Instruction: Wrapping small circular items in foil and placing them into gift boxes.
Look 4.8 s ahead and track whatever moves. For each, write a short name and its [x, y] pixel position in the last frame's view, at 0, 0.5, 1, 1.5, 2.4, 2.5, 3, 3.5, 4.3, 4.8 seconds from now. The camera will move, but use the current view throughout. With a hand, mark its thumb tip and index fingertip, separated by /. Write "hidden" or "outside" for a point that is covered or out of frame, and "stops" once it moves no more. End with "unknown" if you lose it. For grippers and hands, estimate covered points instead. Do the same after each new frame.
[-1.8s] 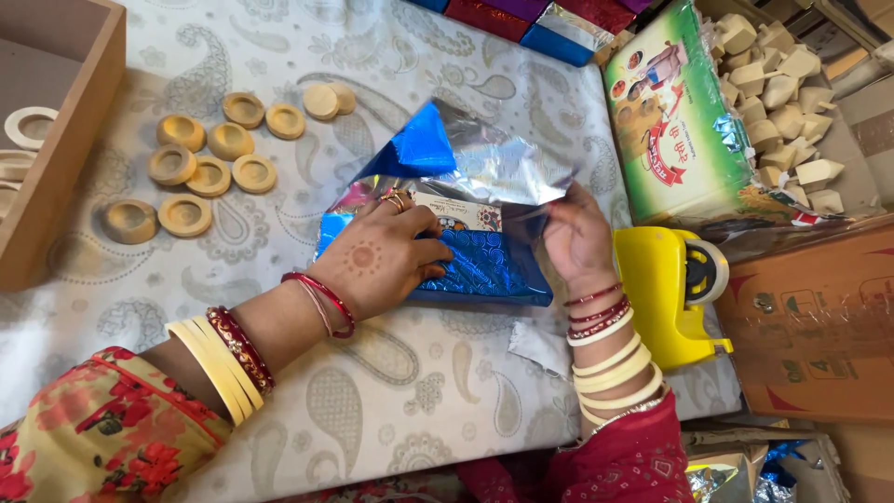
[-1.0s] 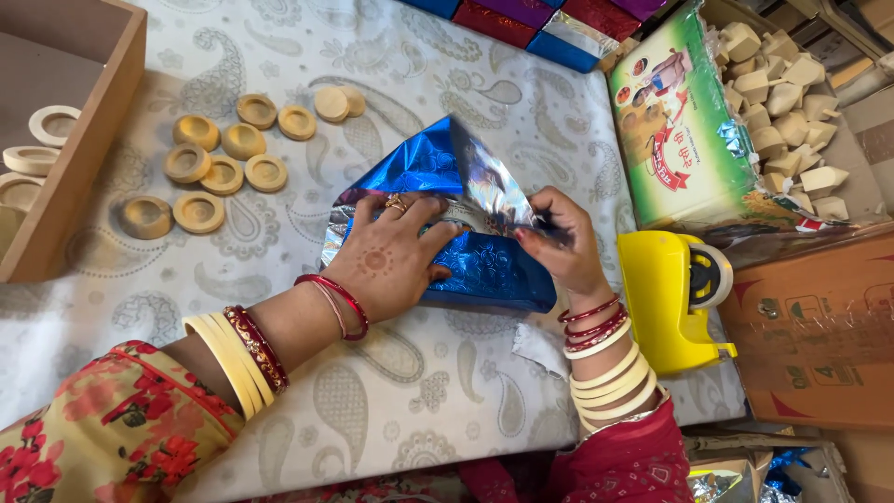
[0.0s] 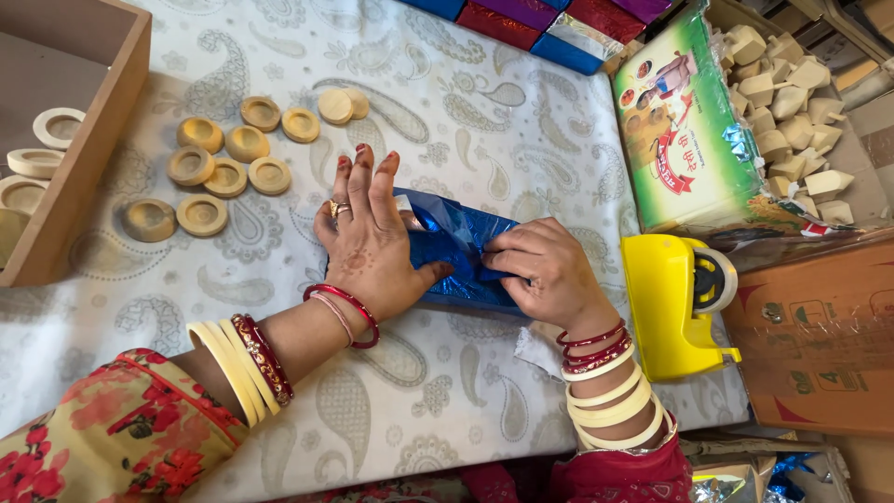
gift box in blue foil wrapping: [444, 254] [436, 255] [456, 251] [445, 245] [466, 245] [468, 243] [458, 250] [444, 249] [440, 239] [439, 227]
left hand: [448, 271]/[386, 153] [385, 210]/[408, 202] [440, 324]/[464, 250] [431, 313]/[443, 271] [461, 305]/[473, 268] [462, 307]/[476, 273] [456, 307]/[453, 299] [450, 309]/[449, 305] [441, 294]/[439, 289] [448, 282]/[442, 282]
right hand: [507, 277]/[493, 264] [493, 309]/[490, 271] [492, 315]/[486, 269] [500, 309]/[492, 254] [510, 327]/[497, 300] [510, 326]/[496, 298] [587, 256]/[602, 247] [707, 331]/[703, 325] [717, 346]/[741, 333] [706, 357]/[729, 349]

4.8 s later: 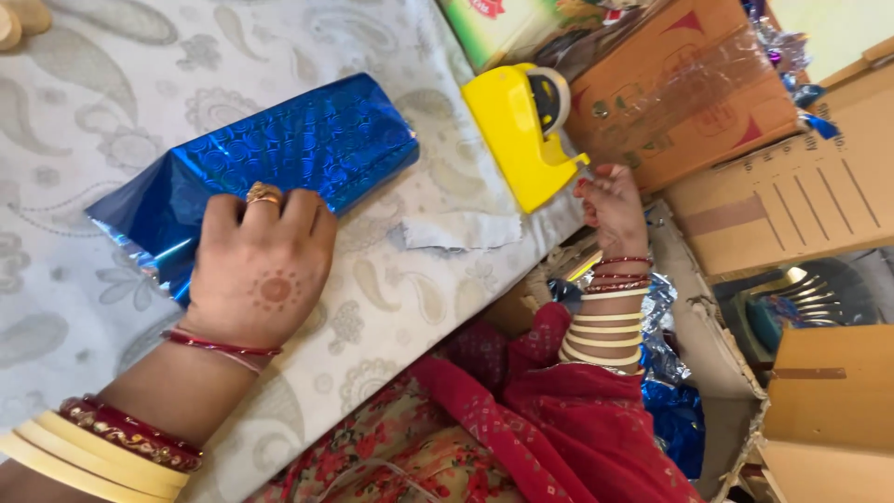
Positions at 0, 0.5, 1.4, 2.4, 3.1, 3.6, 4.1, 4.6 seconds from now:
gift box in blue foil wrapping: [263, 170] [265, 177] [270, 168] [302, 170] [339, 169] [343, 180] [370, 179] [383, 193]
left hand: [309, 230]/[302, 233] [325, 233]/[314, 232] [327, 221]/[318, 222] [217, 160]/[173, 101] [327, 208]/[165, 76] [353, 173]/[304, 121] [357, 174]/[328, 113] [368, 185]/[330, 127]
right hand: [582, 185]/[597, 170] [483, 137]/[513, 90] [366, 183]/[354, 86] [347, 159]/[338, 140] [379, 165]/[353, 109] [384, 168]/[367, 123] [456, 117]/[446, 107] [475, 162]/[374, 92]

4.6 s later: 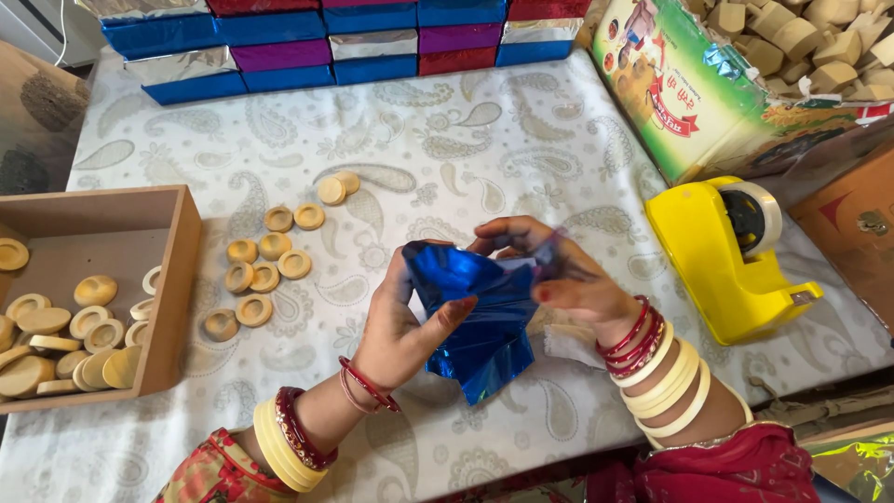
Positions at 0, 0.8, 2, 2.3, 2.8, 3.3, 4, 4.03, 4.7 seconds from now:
gift box in blue foil wrapping: [475, 307] [479, 300] [484, 304] [478, 308] [478, 308] [477, 314] [482, 330] [481, 330] [472, 317]
left hand: [470, 299]/[452, 255] [459, 275]/[446, 241] [456, 276]/[448, 270] [460, 279]/[447, 262] [412, 282]/[428, 233] [445, 302]/[454, 261] [462, 359]/[462, 310] [458, 352]/[462, 310] [440, 323]/[451, 311]
right hand: [537, 295]/[482, 232] [533, 255]/[479, 223] [548, 276]/[505, 222] [516, 289]/[476, 248] [498, 290]/[480, 281] [496, 292]/[478, 283] [508, 297]/[502, 286] [509, 298]/[502, 286] [493, 318]/[503, 323]

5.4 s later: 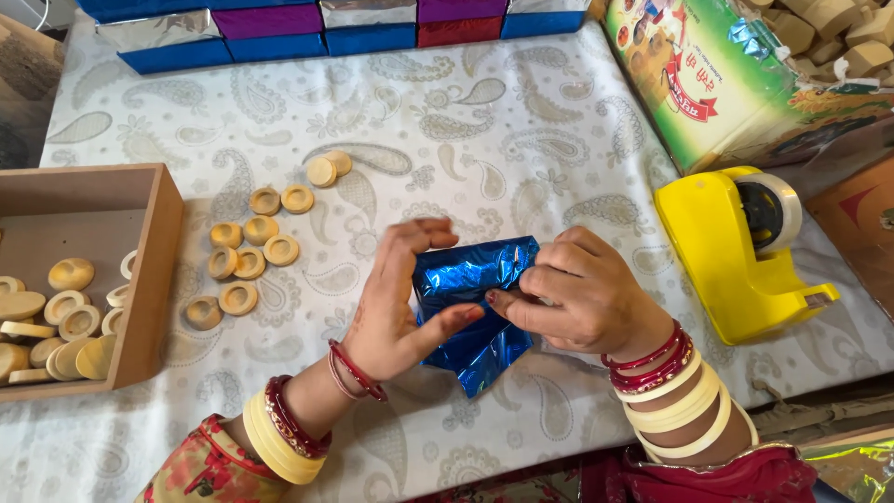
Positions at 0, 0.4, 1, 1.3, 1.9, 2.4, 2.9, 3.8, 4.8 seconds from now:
gift box in blue foil wrapping: [472, 305] [472, 302] [472, 301] [467, 299] [447, 312] [447, 308] [439, 288] stops
left hand: [472, 316]/[444, 242] [463, 299]/[437, 232] [461, 300]/[456, 253] [454, 296]/[442, 246] [443, 303]/[415, 229] [449, 307]/[425, 240] [438, 286]/[409, 223] [436, 288]/[405, 235] [442, 301]/[401, 252]
right hand: [499, 304]/[501, 308] [506, 302]/[510, 232] [492, 293]/[487, 231] [588, 239]/[604, 171] [812, 273]/[805, 264] [812, 273]/[813, 264] [814, 311]/[864, 274] [810, 317]/outside [467, 287]/[543, 222]

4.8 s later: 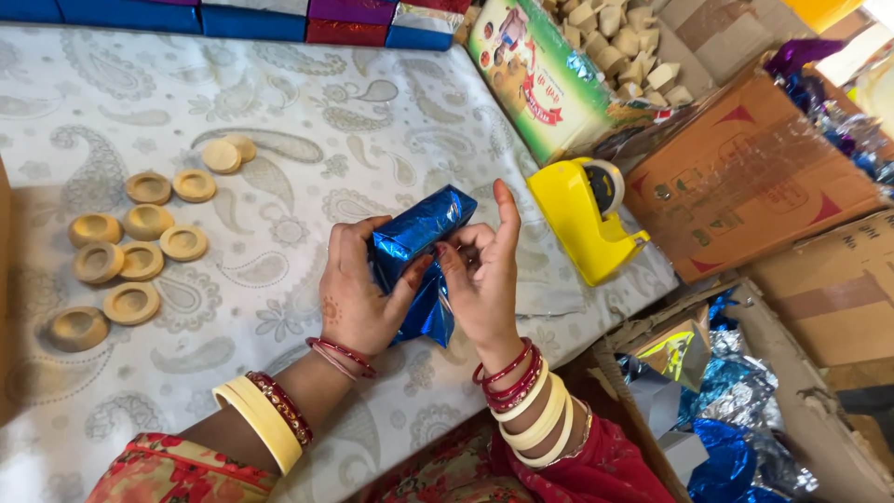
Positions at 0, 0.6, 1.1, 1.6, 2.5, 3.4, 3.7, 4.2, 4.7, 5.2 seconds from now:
gift box in blue foil wrapping: [419, 254] [411, 246] [425, 224] [392, 212] [385, 214] [370, 234] [385, 230] [375, 242] [356, 251] [344, 256]
left hand: [423, 261]/[381, 219] [367, 232]/[329, 200] [401, 258]/[381, 208] [369, 246]/[330, 202] [348, 204]/[321, 183] [323, 158]/[282, 87] [406, 228]/[391, 120] [367, 207]/[348, 137] [341, 204]/[339, 151] [339, 183]/[303, 116]
right hand: [441, 247]/[502, 185] [450, 264]/[460, 183] [433, 211]/[425, 116] [422, 176]/[412, 101] [430, 198]/[381, 162] [393, 234]/[332, 192] [385, 245]/[335, 207] [385, 253]/[339, 203] [400, 229]/[347, 210] [376, 243]/[348, 228]

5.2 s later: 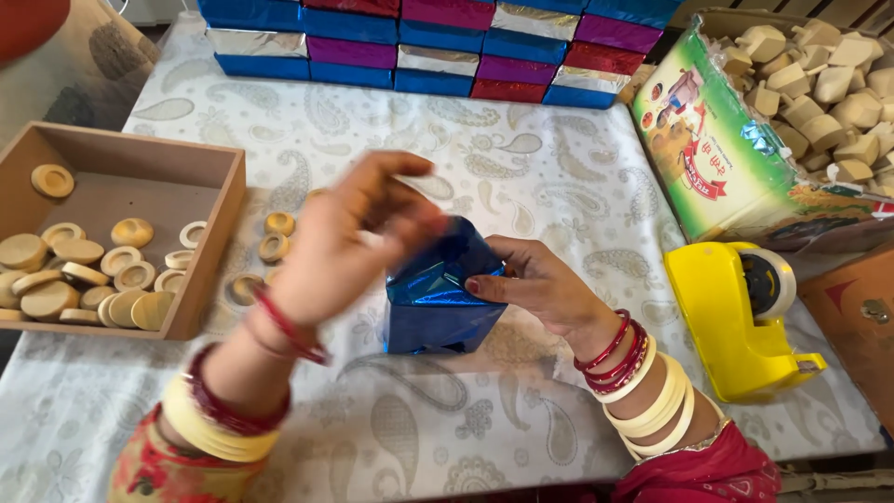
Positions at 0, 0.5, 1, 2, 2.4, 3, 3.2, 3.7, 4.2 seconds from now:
gift box in blue foil wrapping: [444, 291] [445, 297] [443, 305] [445, 309] [452, 301] [440, 312] [435, 314] [447, 299] [449, 294]
left hand: [439, 232]/[425, 173] [399, 285]/[423, 266] [436, 290]/[447, 254] [474, 303]/[468, 275] [467, 300]/[465, 266] [458, 289]/[444, 265] [457, 312]/[446, 265] [423, 275]/[435, 267] [454, 274]/[431, 229]
right hand: [473, 286]/[455, 267] [471, 296]/[457, 281] [467, 290]/[465, 269] [477, 292]/[452, 273] [515, 262]/[509, 221] [480, 318]/[481, 272] [487, 312]/[481, 271] [492, 269]/[481, 253] [482, 260]/[483, 257]

